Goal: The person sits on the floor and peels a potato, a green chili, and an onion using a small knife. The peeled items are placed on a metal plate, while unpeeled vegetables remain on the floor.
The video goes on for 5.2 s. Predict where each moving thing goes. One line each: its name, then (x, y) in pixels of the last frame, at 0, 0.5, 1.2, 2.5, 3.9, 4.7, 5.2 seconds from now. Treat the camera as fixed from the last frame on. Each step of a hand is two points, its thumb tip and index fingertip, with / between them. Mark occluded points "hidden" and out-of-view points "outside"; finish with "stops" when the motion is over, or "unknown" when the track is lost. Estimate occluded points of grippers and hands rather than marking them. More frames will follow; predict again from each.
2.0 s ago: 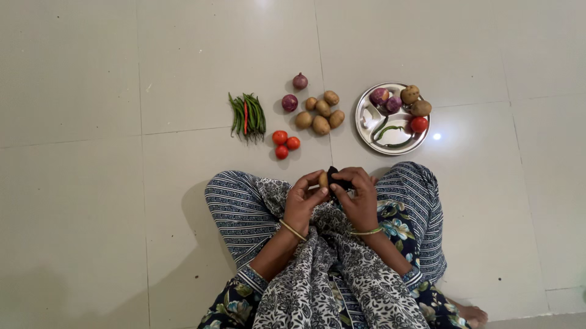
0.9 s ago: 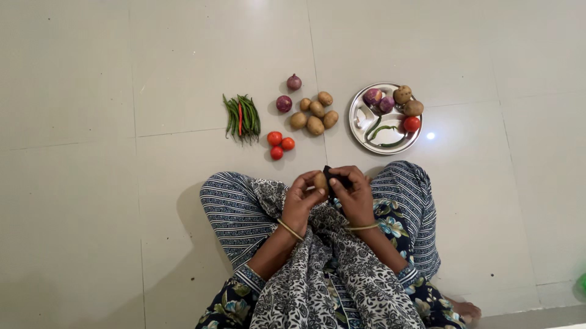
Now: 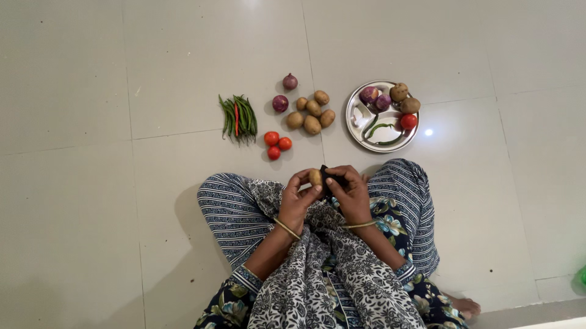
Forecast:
small tan potato: (316, 178) (323, 181) (321, 183) (326, 183) (320, 181) (327, 187) (314, 175)
right hand: (328, 180)/(327, 174) (337, 174)/(330, 170) (331, 180)/(330, 174) (339, 173)/(332, 171) (336, 176)/(330, 172) (337, 173)/(329, 171) (331, 179)/(329, 174)

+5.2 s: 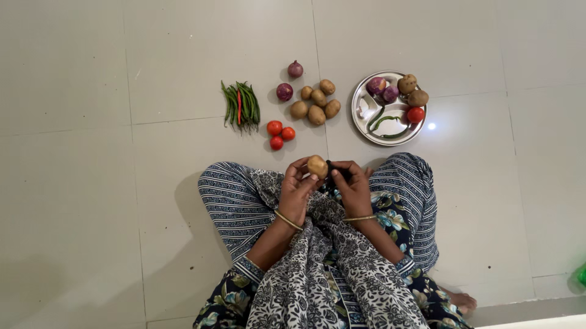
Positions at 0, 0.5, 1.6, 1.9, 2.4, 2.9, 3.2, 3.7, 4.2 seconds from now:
small tan potato: (317, 166) (321, 175) (325, 177) (327, 178) (317, 169) (329, 181) (322, 173) (317, 171) (325, 173)
left hand: (316, 175)/(310, 159) (325, 186)/(320, 168) (329, 189)/(325, 164) (328, 189)/(323, 170) (318, 178)/(312, 160) (331, 191)/(329, 169) (322, 181)/(318, 165) stops

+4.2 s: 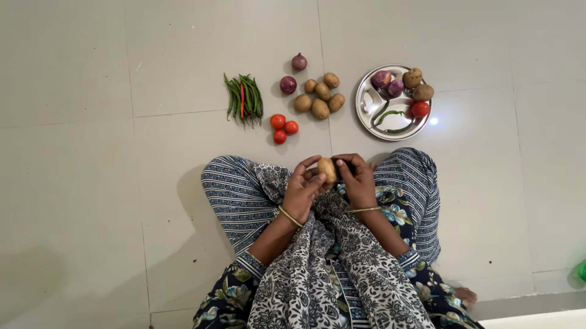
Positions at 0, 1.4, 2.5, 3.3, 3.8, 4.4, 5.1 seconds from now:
left hand: (323, 175)/(320, 159) (320, 172)/(317, 155) (317, 171)/(313, 157) (321, 175)/(316, 157) (324, 180)/(319, 159) (320, 179)/(315, 161) (328, 186)/(325, 165)
right hand: (339, 162)/(334, 159) (338, 165)/(335, 160) (338, 175)/(332, 166) (339, 166)/(337, 162) (326, 174)/(327, 168) (337, 166)/(334, 161) (338, 163)/(333, 159)

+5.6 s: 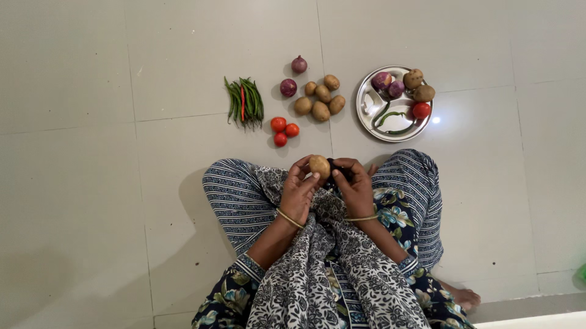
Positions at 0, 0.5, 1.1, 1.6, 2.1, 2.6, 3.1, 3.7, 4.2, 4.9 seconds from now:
small tan potato: (320, 166) (330, 177) (317, 165) (334, 180) (334, 178) (314, 164) (321, 166) (335, 176) (319, 166) (330, 174)
left hand: (317, 174)/(313, 158) (328, 185)/(328, 166) (314, 171)/(310, 155) (330, 187)/(331, 170) (329, 185)/(328, 168) (312, 169)/(307, 155) (318, 172)/(315, 157) (329, 182)/(330, 165) (316, 171)/(314, 158) (325, 181)/(325, 164)
right hand: (335, 171)/(334, 164) (339, 165)/(334, 162) (331, 175)/(332, 166) (340, 165)/(339, 159) (343, 163)/(339, 160) (343, 174)/(338, 159) (334, 179)/(346, 156) (346, 166)/(350, 156) (339, 177)/(333, 165) (341, 166)/(335, 162)

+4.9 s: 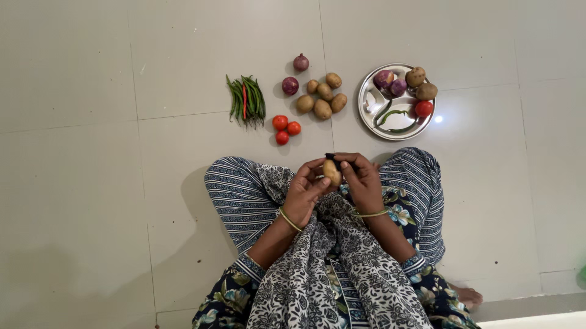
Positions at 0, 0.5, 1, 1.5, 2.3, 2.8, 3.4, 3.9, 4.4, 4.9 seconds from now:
small tan potato: (331, 172) (318, 162) (329, 171) (314, 162) (320, 166) (313, 163) (321, 167) (314, 162) (325, 172) (316, 160)
left hand: (327, 179)/(326, 162) (320, 172)/(316, 155) (324, 179)/(322, 161) (315, 170)/(311, 154) (320, 175)/(315, 155) (316, 171)/(313, 153) (318, 173)/(317, 155) (315, 168)/(309, 152) (325, 179)/(322, 159) (312, 167)/(309, 151)
right hand: (343, 164)/(336, 159) (332, 175)/(327, 167) (339, 163)/(331, 156) (329, 175)/(324, 163) (335, 168)/(331, 158) (327, 177)/(325, 169) (337, 166)/(331, 158) (328, 176)/(325, 169) (335, 166)/(331, 158) (330, 173)/(329, 164)

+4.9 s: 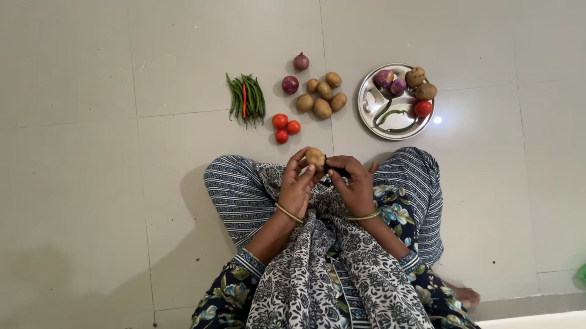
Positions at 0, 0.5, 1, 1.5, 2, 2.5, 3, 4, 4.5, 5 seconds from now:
small tan potato: (316, 158) (329, 171) (320, 159) (322, 164) (325, 163) (321, 161) (332, 169) (329, 172) (317, 159) (328, 168)
left hand: (312, 166)/(309, 149) (324, 177)/(326, 158) (315, 167)/(313, 153) (322, 174)/(322, 156) (320, 170)/(318, 154) (320, 170)/(319, 154) (326, 176)/(326, 160) (328, 179)/(328, 161) (314, 164)/(310, 152) (328, 176)/(326, 157)
right hand: (330, 171)/(330, 163) (338, 165)/(333, 158) (335, 168)/(334, 160) (332, 170)/(329, 162) (340, 164)/(336, 158) (329, 171)/(327, 163) (341, 161)/(336, 155) (338, 162)/(333, 159) (332, 168)/(331, 163) (339, 162)/(334, 159)

